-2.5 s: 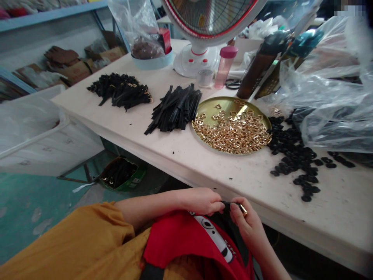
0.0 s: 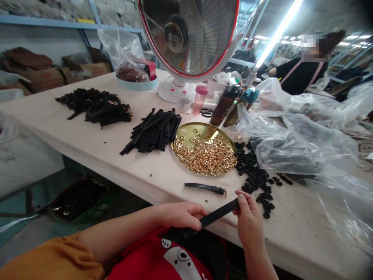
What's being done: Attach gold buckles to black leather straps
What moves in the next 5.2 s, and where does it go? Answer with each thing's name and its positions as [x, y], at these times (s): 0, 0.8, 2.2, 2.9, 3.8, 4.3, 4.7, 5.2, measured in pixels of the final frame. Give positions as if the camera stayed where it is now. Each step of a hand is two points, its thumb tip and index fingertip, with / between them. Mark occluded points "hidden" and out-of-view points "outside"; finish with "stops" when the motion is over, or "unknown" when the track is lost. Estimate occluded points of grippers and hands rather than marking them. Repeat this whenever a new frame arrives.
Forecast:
black leather strap: [211, 219] [204, 215] [208, 209] [207, 209] [204, 208] [207, 214] [210, 221] [201, 198]
small black keeper loop: hidden [246, 190] [220, 210] [217, 208] [210, 206] [215, 214] [213, 221] hidden
left hand: [197, 231]/[211, 225] [214, 210]/[220, 208] [211, 214]/[208, 221] [207, 215]/[205, 221] [203, 209]/[209, 190] [204, 213]/[214, 198] [211, 219]/[221, 204] [204, 201]/[202, 206]
right hand: [242, 195]/[236, 192] [247, 193]/[248, 191] [222, 213]/[220, 204] [219, 209]/[219, 204] [213, 209]/[211, 206] [216, 212]/[213, 217] [211, 218]/[209, 227] [228, 193]/[225, 192]

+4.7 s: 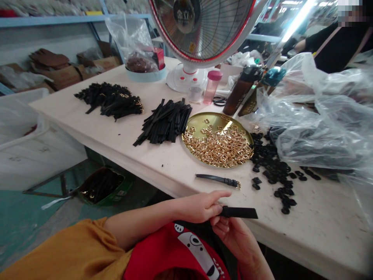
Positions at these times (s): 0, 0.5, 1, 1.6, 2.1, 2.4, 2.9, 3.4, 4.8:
black leather strap: [223, 211] [213, 188] [210, 184] [213, 185] [213, 186] [213, 195] [215, 200] [216, 197] [216, 206]
gold buckle: hidden hidden [240, 157] [225, 194] [228, 192] [231, 192] [221, 199] [219, 197] [218, 206]
left hand: [224, 210]/[235, 195] [216, 191]/[214, 196] [212, 189]/[214, 191] [222, 191]/[222, 191] [220, 190]/[220, 192] [215, 197]/[214, 203] [220, 205]/[219, 205] [220, 201]/[217, 207] [219, 205]/[213, 213]
right hand: [224, 208]/[221, 216] [242, 184]/[238, 184] [239, 157]/[242, 159] [222, 199]/[224, 201] [234, 193]/[231, 192] [233, 193]/[234, 191] [227, 197]/[226, 194] [223, 200]/[221, 201] [224, 202]/[219, 207]

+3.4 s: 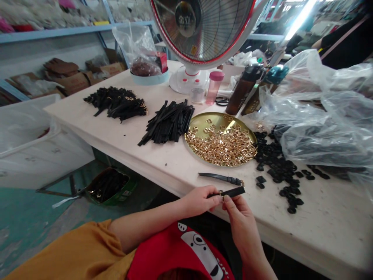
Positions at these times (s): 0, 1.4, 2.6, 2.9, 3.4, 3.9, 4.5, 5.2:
black leather strap: [219, 195] [219, 203] [211, 200] [215, 204] [218, 200] [218, 200] [218, 198] [215, 195]
gold buckle: [221, 195] [221, 203] [217, 200] [220, 203] [223, 202] [222, 201] [223, 198] [221, 194]
left hand: [222, 199]/[219, 205] [221, 203]/[215, 211] [217, 203]/[212, 209] [222, 210]/[216, 213] [222, 206]/[217, 210] [226, 206]/[218, 209] [224, 203]/[216, 207] [221, 199]/[217, 203]
right hand: [225, 198]/[223, 199] [226, 200]/[221, 205] [221, 204]/[219, 199] [223, 201]/[218, 201] [226, 199]/[224, 200] [226, 203]/[224, 199] [229, 201]/[224, 200] [225, 201]/[223, 196]

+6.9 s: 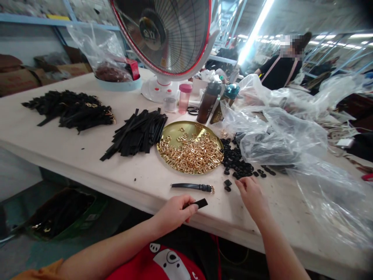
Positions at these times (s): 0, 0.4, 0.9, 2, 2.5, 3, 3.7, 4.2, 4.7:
black leather strap: [191, 206] [193, 206] [189, 212] [188, 220] [191, 227] [191, 235] [193, 238] [190, 243] [193, 242]
gold buckle: hidden hidden [194, 210] [200, 224] [207, 227] [207, 233] [207, 242] [207, 252] [209, 253]
small black keeper loop: [237, 180] [211, 200] [203, 208] [198, 220] hidden hidden hidden hidden hidden
left hand: [198, 205]/[195, 211] [200, 206]/[201, 211] [195, 215]/[202, 210] [191, 224]/[191, 220] [191, 232]/[194, 220] [191, 238]/[193, 235] [193, 242]/[194, 242] [190, 256]/[186, 264] [193, 254]/[186, 269]
right hand: [237, 182]/[238, 186] [215, 198]/[210, 199] [206, 205]/[204, 204] [201, 218]/[196, 219] [196, 221]/[199, 221] [195, 233]/[195, 235] [198, 234]/[197, 236] [196, 243]/[191, 237] [199, 244]/[193, 233]

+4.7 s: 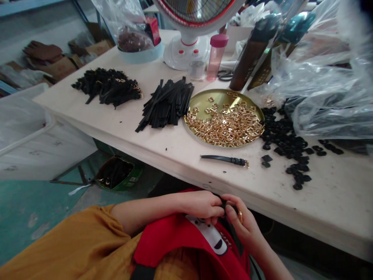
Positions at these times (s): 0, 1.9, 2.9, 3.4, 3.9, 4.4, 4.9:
black leather strap: [224, 205] [221, 160] stops
black leather strap: hidden [167, 88] [211, 165] [219, 183] [201, 212] [192, 224] [200, 217]
gold buckle: [240, 215] [242, 163] stops
small black keeper loop: hidden hidden [266, 160] [277, 158] [242, 186] [227, 199] [236, 195]
left hand: [223, 213]/[217, 223] [168, 85]/[166, 85] [223, 165]/[224, 168] [236, 183]/[239, 185] [219, 206]/[229, 210] [209, 222]/[221, 223] [218, 210]/[230, 215]
right hand: [228, 207]/[222, 198] [244, 163]/[242, 161] [263, 157]/[265, 155] [282, 162]/[278, 158] [243, 186]/[240, 183] [230, 201]/[229, 196] [237, 193]/[236, 193]

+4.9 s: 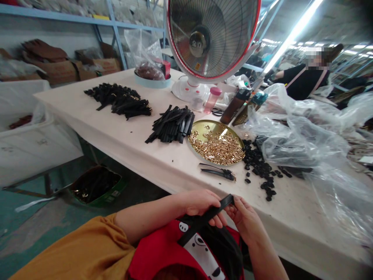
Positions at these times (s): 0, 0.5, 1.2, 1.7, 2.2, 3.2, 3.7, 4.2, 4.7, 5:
black leather strap: [205, 219] [212, 194] [222, 183] [210, 165] [208, 162] [210, 165] [213, 165] stops
small black keeper loop: [232, 199] [235, 182] [231, 181] hidden hidden hidden hidden hidden hidden hidden
gold buckle: hidden hidden hidden hidden [240, 154] [221, 165] hidden hidden hidden hidden
left hand: [221, 210]/[230, 214] [226, 187]/[233, 190] [225, 180]/[228, 174] [215, 163]/[214, 170] [212, 161]/[211, 168] [222, 164]/[220, 166] [222, 166]/[221, 170] [220, 170]/[220, 172] [223, 171]/[221, 177] [224, 171]/[220, 179]
right hand: [234, 197]/[231, 198] [237, 179]/[235, 180] [232, 179]/[230, 180] [243, 158]/[242, 158] [239, 154]/[239, 158] [225, 164]/[223, 163] [223, 164]/[219, 168] [219, 168]/[215, 175] stops

